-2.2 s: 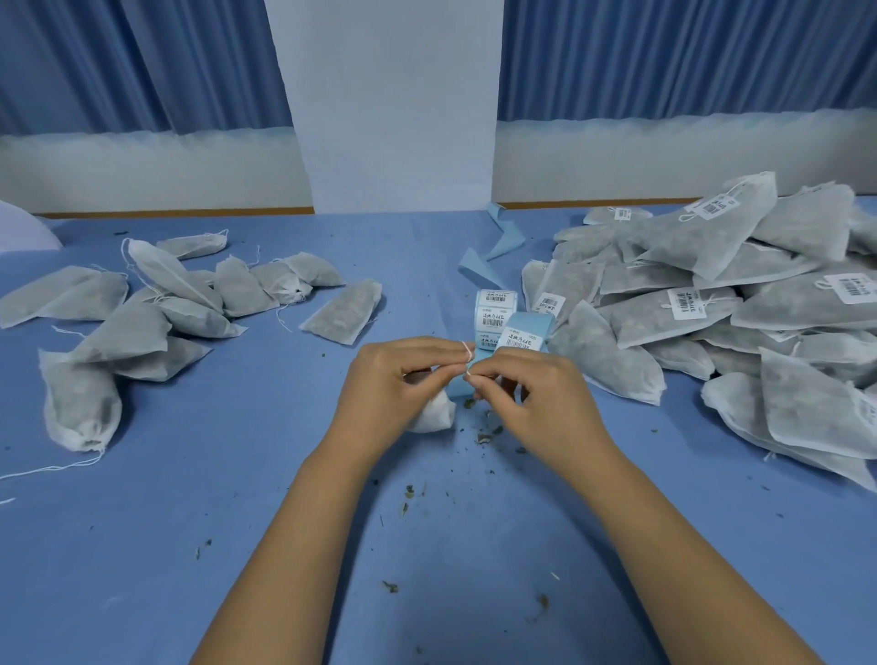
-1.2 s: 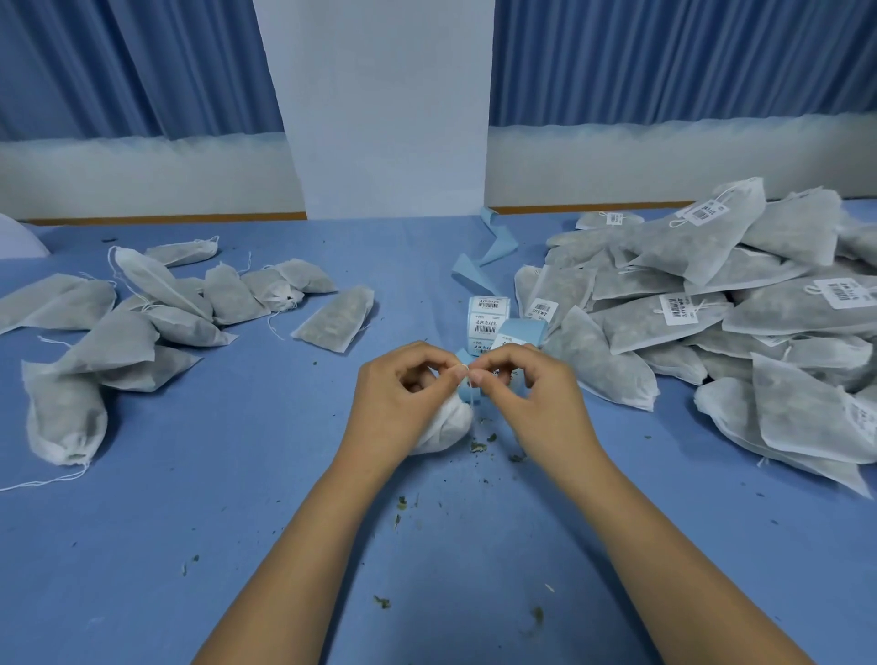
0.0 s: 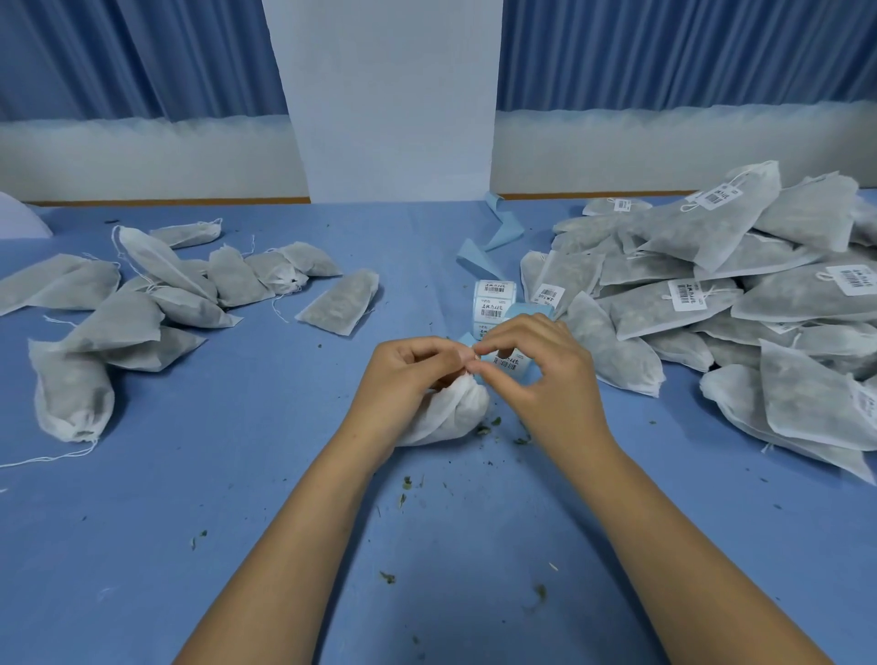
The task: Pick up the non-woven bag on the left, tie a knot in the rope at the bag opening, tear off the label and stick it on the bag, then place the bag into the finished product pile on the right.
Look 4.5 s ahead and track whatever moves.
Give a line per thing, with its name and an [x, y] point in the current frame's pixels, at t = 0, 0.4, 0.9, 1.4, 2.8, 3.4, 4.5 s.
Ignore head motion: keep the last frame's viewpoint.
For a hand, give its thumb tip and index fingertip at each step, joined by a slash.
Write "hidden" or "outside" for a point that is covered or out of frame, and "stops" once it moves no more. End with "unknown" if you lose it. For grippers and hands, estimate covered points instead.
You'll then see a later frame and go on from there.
white non-woven drawstring bag: [444, 413] [463, 438] [445, 458] [433, 392] [487, 337] [410, 340] [437, 330]
white barcode label: [511, 359] [511, 359] [511, 359] [511, 359] [516, 342] [430, 289] [469, 328]
left hand: [467, 348]/[481, 363] [507, 402]/[512, 391] [492, 416]/[482, 403] [418, 330]/[442, 327] [505, 358]/[502, 338] [397, 292]/[398, 284] [468, 327]/[464, 302]
right hand: [468, 353]/[478, 349] [514, 328]/[510, 339] [563, 298]/[559, 305] [454, 380]/[459, 386] [505, 366]/[513, 358] [526, 345]/[539, 350] [502, 318]/[498, 371]

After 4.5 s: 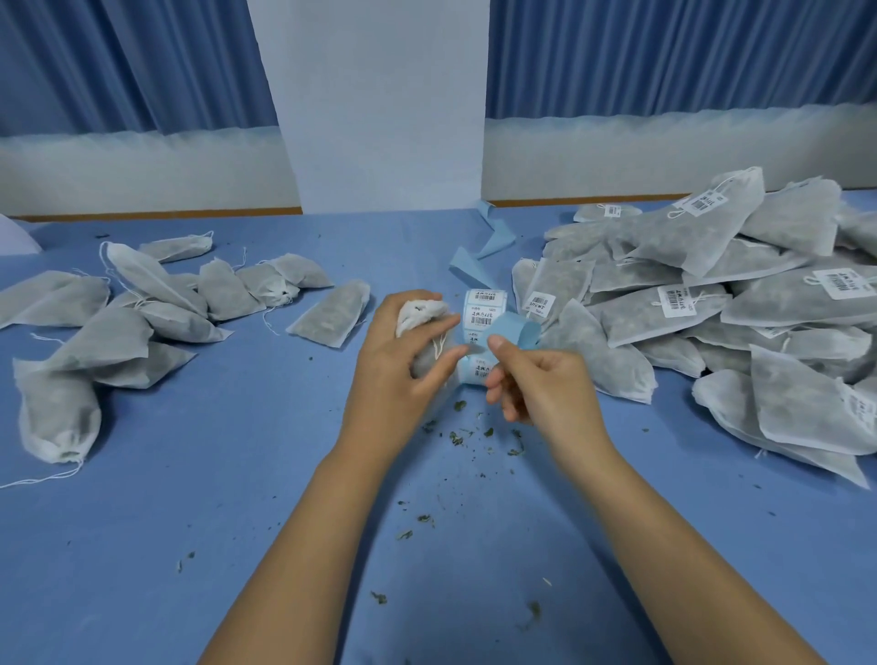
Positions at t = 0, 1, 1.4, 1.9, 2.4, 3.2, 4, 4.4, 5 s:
white non-woven drawstring bag: [425, 343] [455, 381] [450, 373] [493, 379] [612, 371] [859, 239] [859, 239] hidden hidden
white non-woven drawstring bag: [332, 314] [332, 314] [332, 314] [332, 314] [332, 314] [332, 314] [338, 305] [384, 310] [419, 393]
white barcode label: [455, 343] [460, 369] [465, 360] [512, 352] [722, 374] outside hidden hidden hidden
left hand: [457, 339]/[452, 313] [482, 382]/[488, 318] [471, 352]/[478, 305] [502, 315]/[486, 308] [707, 328]/[669, 324] [671, 311]/[705, 314] [348, 337]/[336, 311] [383, 321]/[374, 299] [458, 351]/[470, 330]
right hand: [491, 330]/[488, 383] [469, 357]/[483, 377] [473, 349]/[488, 374] [525, 346]/[537, 355] [696, 393]/[679, 393] [650, 339]/[639, 329] [424, 380]/[417, 389] [438, 365]/[446, 314] [456, 354]/[445, 348]

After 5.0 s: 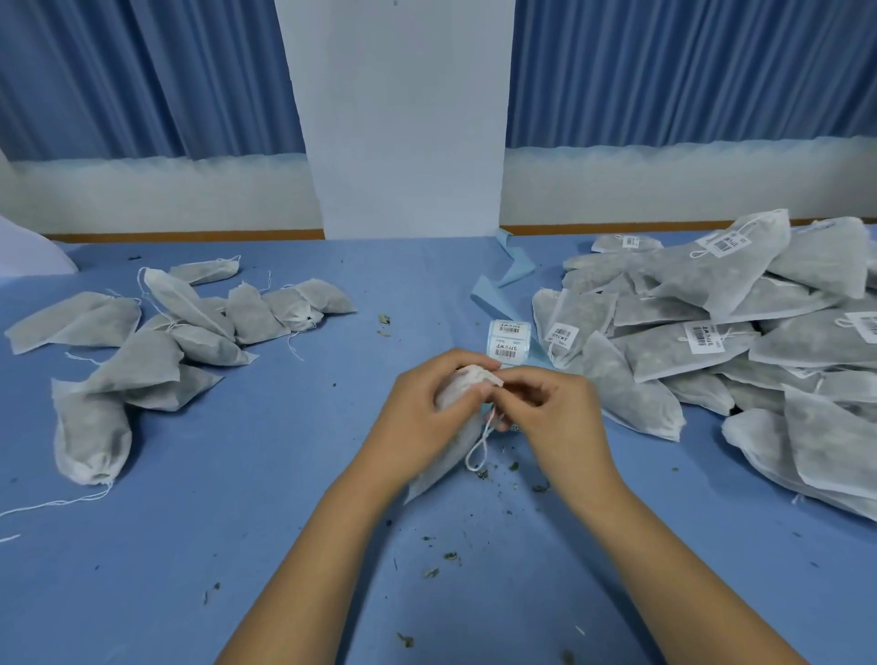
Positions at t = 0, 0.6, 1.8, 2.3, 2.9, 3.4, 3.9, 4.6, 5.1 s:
white non-woven drawstring bag: [451, 428] [429, 453] [422, 448] [421, 453] [418, 464] [398, 474] [434, 418] [403, 370] [479, 368]
white barcode label: hidden hidden hidden hidden hidden [509, 426] [509, 426] [509, 426] [513, 387]
left hand: [487, 385]/[500, 364] [485, 390]/[488, 411] [470, 378]/[477, 380] [472, 379]/[478, 381] [468, 372]/[479, 387] [472, 395]/[479, 392] [413, 352]/[449, 341] [402, 352]/[398, 320] [505, 381]/[523, 360]
right hand: [485, 387]/[476, 382] [530, 361]/[523, 366] [464, 401]/[467, 409] [481, 383]/[481, 396] [481, 377]/[491, 377] [549, 350]/[537, 360] [451, 410]/[446, 415] [529, 440]/[564, 419] [515, 388]/[511, 393]

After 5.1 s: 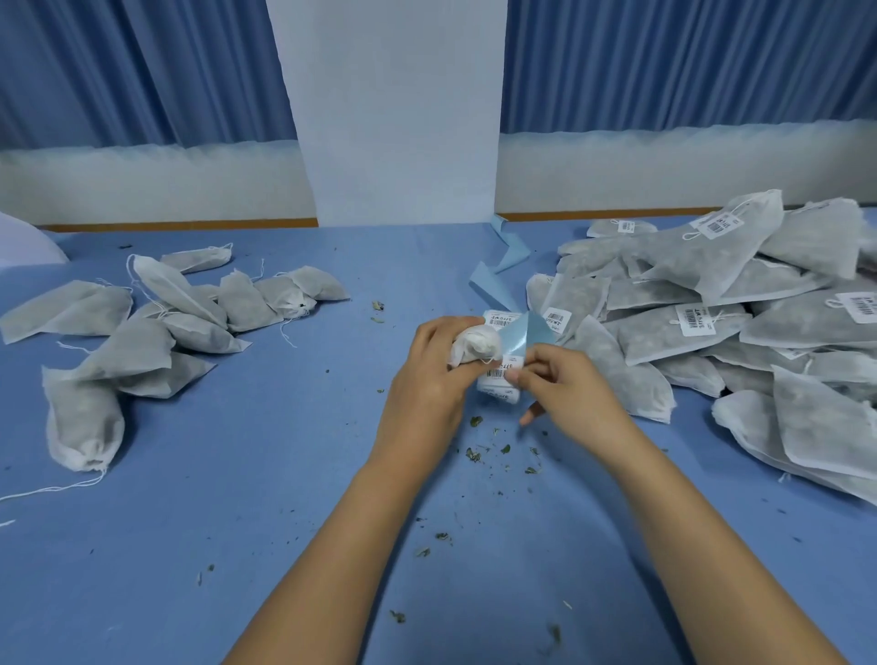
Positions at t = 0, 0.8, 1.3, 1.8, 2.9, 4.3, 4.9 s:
white non-woven drawstring bag: [470, 351] [393, 338] [447, 356] [419, 372] [535, 393] outside hidden
white barcode label: [504, 370] [431, 340] [477, 361] [524, 350] [543, 372] outside hidden
left hand: [496, 365]/[513, 343] [413, 338]/[428, 336] [466, 353]/[461, 347] [434, 344]/[439, 322] [537, 334]/[539, 288] outside/[872, 398] [432, 399]/[462, 412]
right hand: [507, 372]/[503, 376] [536, 367]/[540, 362] [488, 352]/[476, 375] [538, 364]/[537, 368] [535, 359]/[538, 354] outside [437, 418]/[429, 431]

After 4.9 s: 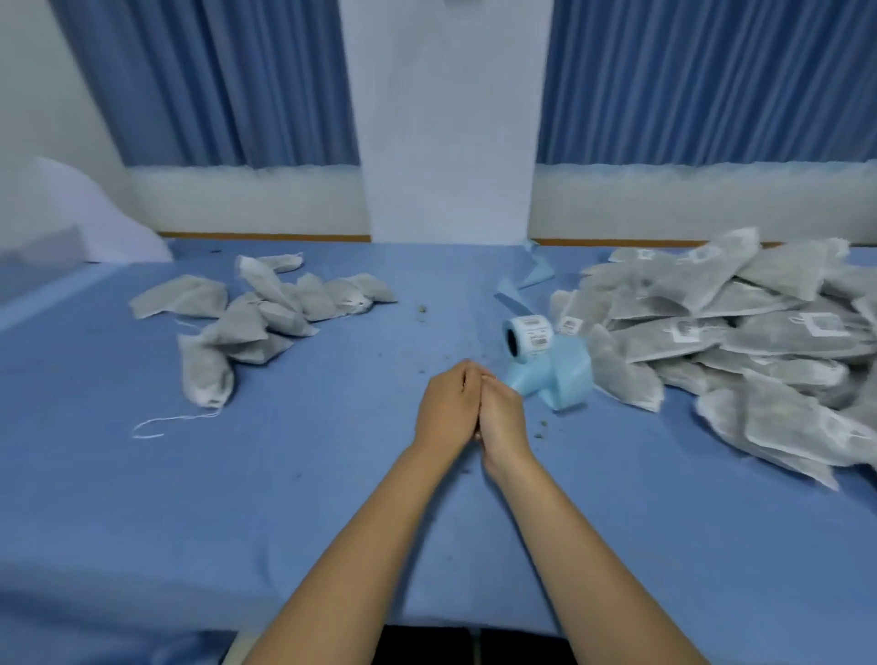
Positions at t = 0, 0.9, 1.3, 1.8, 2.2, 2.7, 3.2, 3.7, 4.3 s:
white non-woven drawstring bag: [206, 372] [380, 328] [452, 348] [473, 364] [471, 378] [480, 380] [482, 378] [481, 385] [475, 371]
left hand: [466, 372]/[489, 386] [396, 331]/[415, 319] [452, 340]/[457, 333] [505, 355]/[509, 361] [490, 349]/[495, 339] [507, 350]/[511, 348] [500, 344]/[507, 349] [499, 342]/[506, 357] [497, 363]/[494, 357]
right hand: [469, 387]/[463, 392] [405, 353]/[394, 356] [495, 358]/[486, 373] [556, 321]/[546, 319] [506, 352]/[501, 359] [519, 341]/[513, 341] [505, 348]/[508, 350] [504, 346]/[507, 342] [566, 325]/[559, 327]

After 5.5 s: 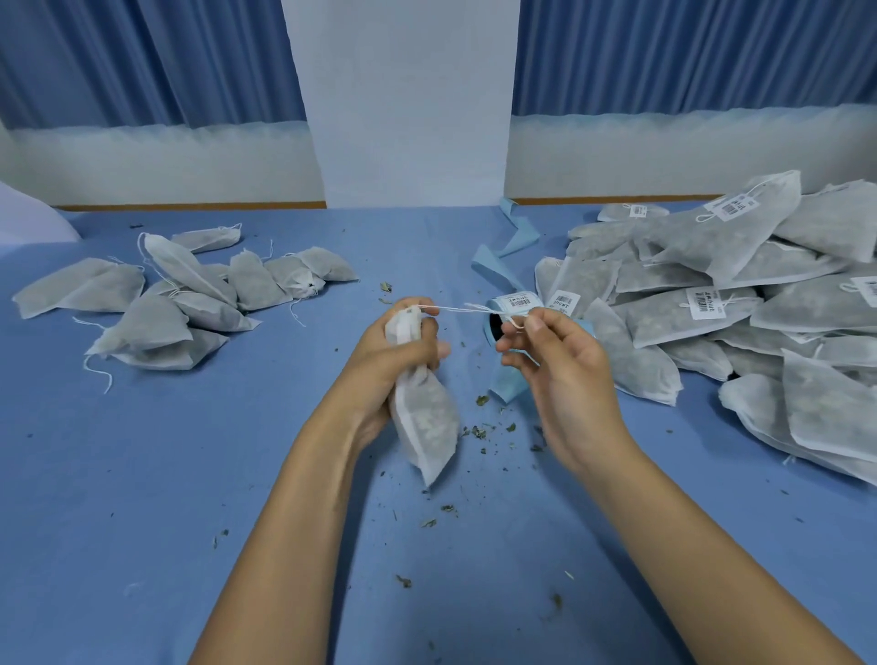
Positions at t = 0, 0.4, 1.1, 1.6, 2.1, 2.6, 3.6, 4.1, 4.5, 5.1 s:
white non-woven drawstring bag: [422, 404] [456, 413] [428, 381] [438, 358] [443, 338] [478, 331] [407, 338] [475, 333] [458, 349] [476, 358]
label roll with blue backing strip: [515, 315] [515, 315] [515, 315] [515, 315] [523, 319] [527, 328] [517, 322] [526, 320] stops
white barcode label: hidden hidden hidden hidden hidden [520, 349] [439, 316] [508, 338] [534, 319] [493, 355]
left hand: [445, 353]/[441, 321] [436, 331]/[441, 332] [413, 327]/[433, 339] [445, 341]/[429, 290] [459, 343]/[481, 333] [510, 358]/[516, 351] [419, 317]/[427, 316] [501, 341]/[496, 324] [477, 331]/[482, 314] [488, 377]/[509, 301]
right hand: [527, 318]/[514, 323] [509, 326]/[505, 330] [446, 400]/[449, 406] [570, 403]/[590, 358] [554, 379]/[544, 366] [518, 364]/[513, 339] [546, 356]/[539, 347] [511, 330]/[507, 361] [543, 310]/[555, 337] [492, 348]/[505, 367]

